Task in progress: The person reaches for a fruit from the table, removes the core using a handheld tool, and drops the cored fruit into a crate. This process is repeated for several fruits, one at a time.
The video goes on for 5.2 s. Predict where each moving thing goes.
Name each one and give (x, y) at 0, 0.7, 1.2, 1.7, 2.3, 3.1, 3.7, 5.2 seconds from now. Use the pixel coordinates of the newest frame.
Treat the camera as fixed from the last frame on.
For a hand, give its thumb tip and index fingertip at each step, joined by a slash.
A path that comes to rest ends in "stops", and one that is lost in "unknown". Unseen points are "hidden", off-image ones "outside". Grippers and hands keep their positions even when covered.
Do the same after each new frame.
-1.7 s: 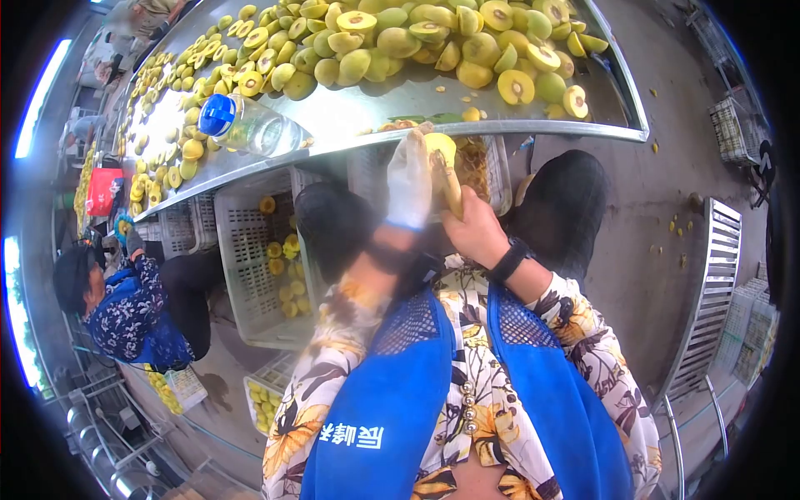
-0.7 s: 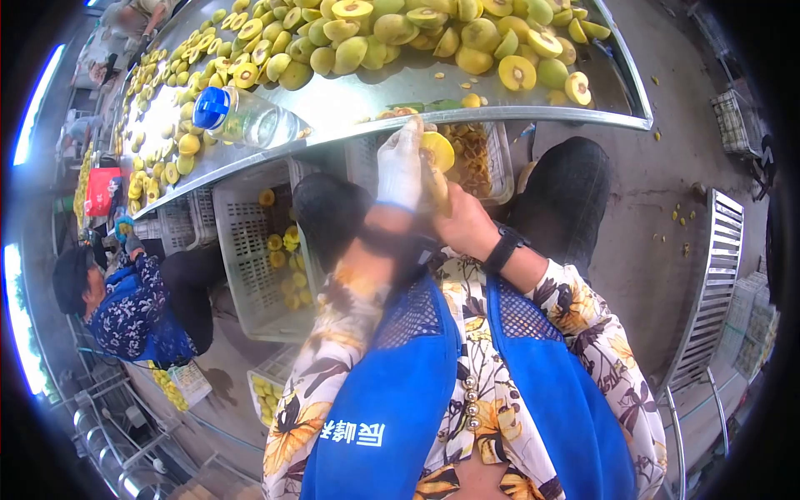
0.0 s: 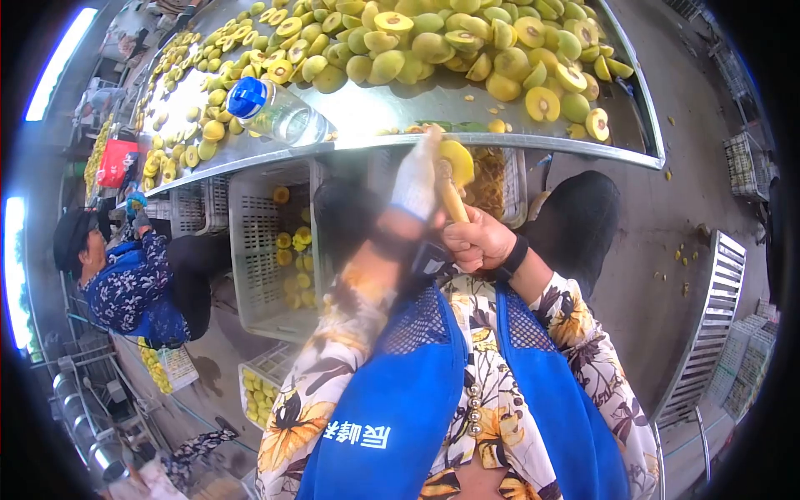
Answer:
wooden-handled coring tool: (452, 200) (463, 183) (456, 203) (445, 166) (437, 178) (428, 180) (449, 186) (431, 176)
yellow-green fruit half: (386, 66) (382, 89) (379, 106) (424, 138) (426, 150) (378, 145) hidden hidden
yellow-green fruit half: hidden hidden hidden hidden hidden hidden (378, 48) (416, 204)
left hand: (447, 149)/(447, 148) (396, 76)/(393, 53) (351, 91)/(373, 94) (408, 128)/(415, 120) (415, 127)/(430, 129) (391, 152)/(389, 136) (381, 41)/(369, 40) (411, 175)/(418, 178)
right hand: (448, 238)/(441, 224) (459, 206)/(466, 204) (456, 216)/(465, 208) (442, 190)/(459, 180) (442, 202)/(451, 194) (425, 214)/(421, 208) (451, 207)/(463, 200) (424, 198)/(426, 187)

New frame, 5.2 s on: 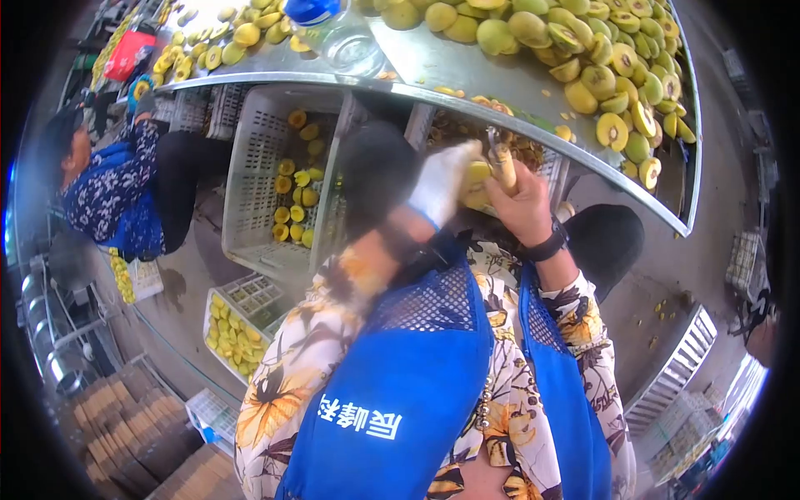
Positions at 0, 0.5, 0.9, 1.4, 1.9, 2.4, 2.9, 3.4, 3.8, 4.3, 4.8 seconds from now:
wooden-handled coring tool: (501, 161) (505, 164) (533, 154) (500, 174) (496, 179) (490, 189) (483, 180) (483, 189) (490, 191) (486, 188) (514, 180)
yellow-green fruit half: (475, 184) (486, 186) (478, 155) (486, 149) (486, 153) (495, 158) (485, 153) (492, 158) (497, 160) hidden hidden
left hand: (484, 153)/(483, 157) (487, 158)/(497, 158) (465, 123)/(483, 134) (466, 116)/(486, 126) (479, 115)/(493, 130) (496, 130)/(499, 135) (478, 119)/(486, 130) (495, 127)/(497, 137) (498, 126)/(500, 141) (351, 104)/(327, 90) (519, 47)/(504, 20)
right hand: (487, 182)/(491, 170) (497, 185)/(504, 176) (508, 169)/(521, 166) (490, 194)/(507, 189) (492, 198)/(500, 194) (483, 205)/(484, 202) (481, 200)/(487, 190) (477, 205)/(478, 200) (477, 215)/(474, 207) (479, 206)/(488, 200) (501, 202)/(508, 193)

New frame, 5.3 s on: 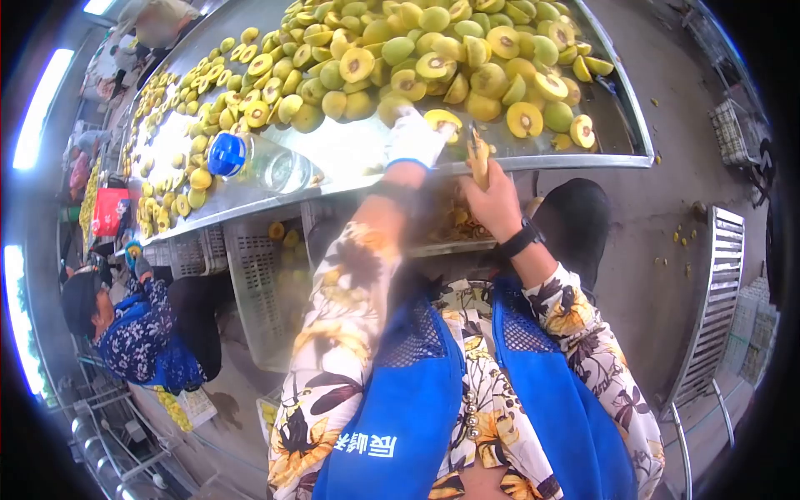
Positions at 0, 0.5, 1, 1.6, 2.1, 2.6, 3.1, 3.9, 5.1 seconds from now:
wooden-handled coring tool: (479, 159) (496, 157) (444, 198) (442, 220) (434, 233) (426, 233) (436, 233) (421, 214) (418, 233)
yellow-green fruit half: (441, 125) (463, 171) (407, 184) (423, 192) (428, 200) (425, 200) hidden hidden hidden
yellow-green fruit half: (394, 110) (394, 110) (394, 110) (394, 110) (394, 110) (394, 110) (394, 110) (400, 189) (412, 205)
left hand: (448, 127)/(414, 115) (469, 155)/(450, 132) (373, 172)/(400, 164) (392, 180)/(411, 166) (404, 174)/(420, 176) (409, 175)/(430, 181) (328, 169)/(314, 157) (379, 175)/(394, 171) (393, 182)/(407, 185)
right hand: (467, 176)/(474, 164) (482, 169)/(485, 152) (436, 218)/(447, 193) (445, 243)/(454, 226) (434, 252)/(438, 235) (427, 268)/(418, 257) (432, 248)/(441, 238) (416, 234)/(429, 220) (418, 259)/(416, 248)

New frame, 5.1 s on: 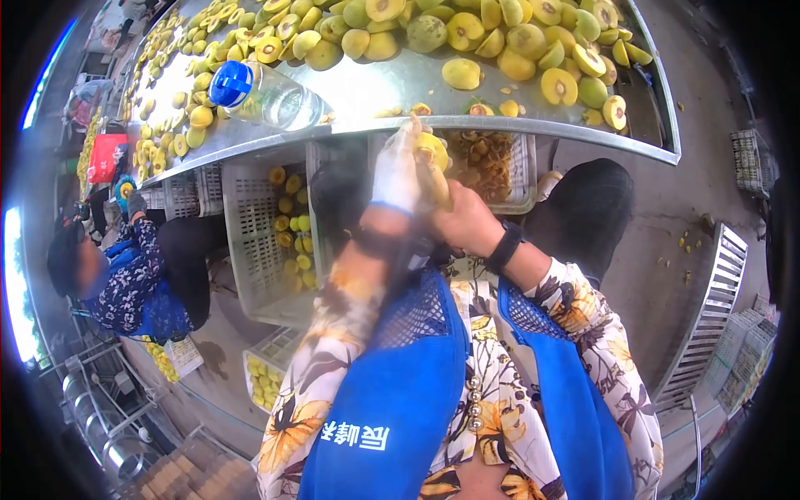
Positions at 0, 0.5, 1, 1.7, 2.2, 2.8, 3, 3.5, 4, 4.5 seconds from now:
wooden-handled coring tool: (438, 184) (436, 189) (458, 185) (508, 174) (459, 164) (438, 179) (444, 186) (464, 170) (461, 185) (478, 116)
yellow-green fruit half: (432, 152) (435, 156) (285, 175) hidden hidden hidden hidden hidden hidden hidden
yellow-green fruit half: (461, 72) (461, 72) (461, 72) (488, 63) (448, 128) (438, 136) (440, 144) (315, 148) hidden hidden
yellow-green fruit half: (355, 43) (355, 43) (355, 43) (355, 43) (355, 43) (355, 43) (355, 43) (355, 43) (386, 74) (428, 124)
left hand: (415, 124)/(430, 131) (414, 121)/(437, 134) (276, 152)/(271, 156) (469, 79)/(462, 63) (418, 119)/(435, 115) (410, 119)/(426, 124) (425, 128)/(433, 133) (298, 132)/(319, 130) (358, 45)/(362, 31) (409, 108)/(421, 94)
right hand: (435, 212)/(433, 199) (434, 222)/(428, 214) (457, 204)/(457, 180) (497, 190)/(508, 171) (454, 186)/(468, 174) (443, 204)/(447, 192) (438, 215)/(435, 204) (453, 208)/(445, 198) (460, 203)/(469, 190) (461, 136)/(471, 105)

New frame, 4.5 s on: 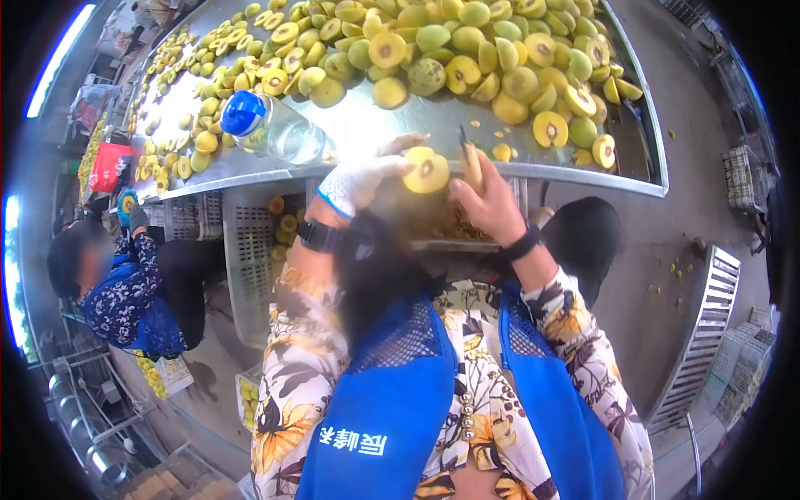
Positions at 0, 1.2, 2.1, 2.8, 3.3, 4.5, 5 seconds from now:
wooden-handled coring tool: (471, 164) (439, 229) (436, 236) (437, 230) (458, 231) (461, 213) (448, 216)
yellow-green fruit half: (425, 170) (429, 205) (442, 208) hidden hidden hidden hidden
yellow-green fruit half: (388, 50) (388, 50) (388, 50) (388, 50) hidden (444, 187) (437, 196)
left hand: (408, 156)/(420, 141) (419, 151)/(445, 187) (433, 173)/(449, 189) (315, 173)/(300, 168) (418, 106)/(408, 87) (417, 170)/(433, 160) (428, 172)/(440, 172)
right hand: (455, 183)/(466, 152) (449, 255)/(453, 240) (429, 270)/(423, 260) (430, 251)/(441, 238) (447, 254)/(460, 238) (455, 234)/(469, 217) (456, 244)/(462, 231)

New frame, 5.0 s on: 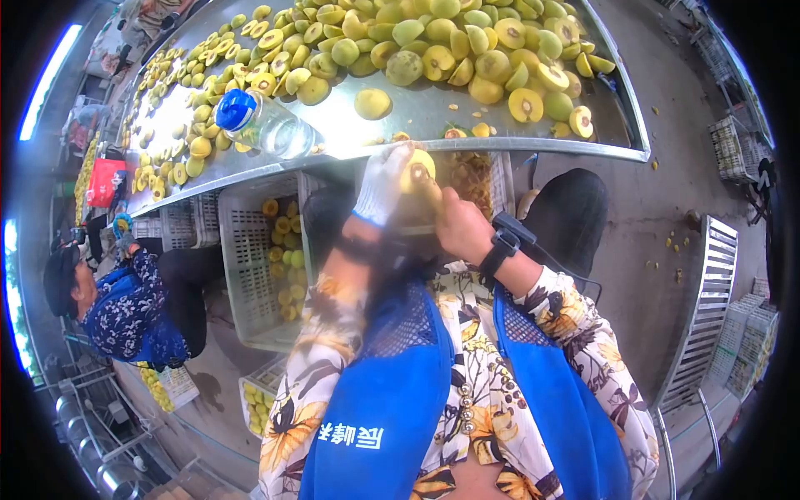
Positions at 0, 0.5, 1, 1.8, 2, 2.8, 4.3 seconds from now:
wooden-handled coring tool: (431, 191) (434, 191) (424, 188) (420, 202) (421, 203) (421, 212) (448, 204)
left hand: (407, 149)/(419, 150) (410, 150)/(413, 143) (396, 145)/(407, 141) (410, 151)/(421, 153) (400, 141)/(414, 145) (408, 148)/(423, 164) (397, 100)/(378, 89)
right hand: (441, 217)/(446, 205) (432, 218)/(441, 205) (429, 216)/(436, 199) (427, 229)/(432, 216) (420, 224)/(426, 210) (420, 241)/(413, 237) (442, 223)/(455, 211)

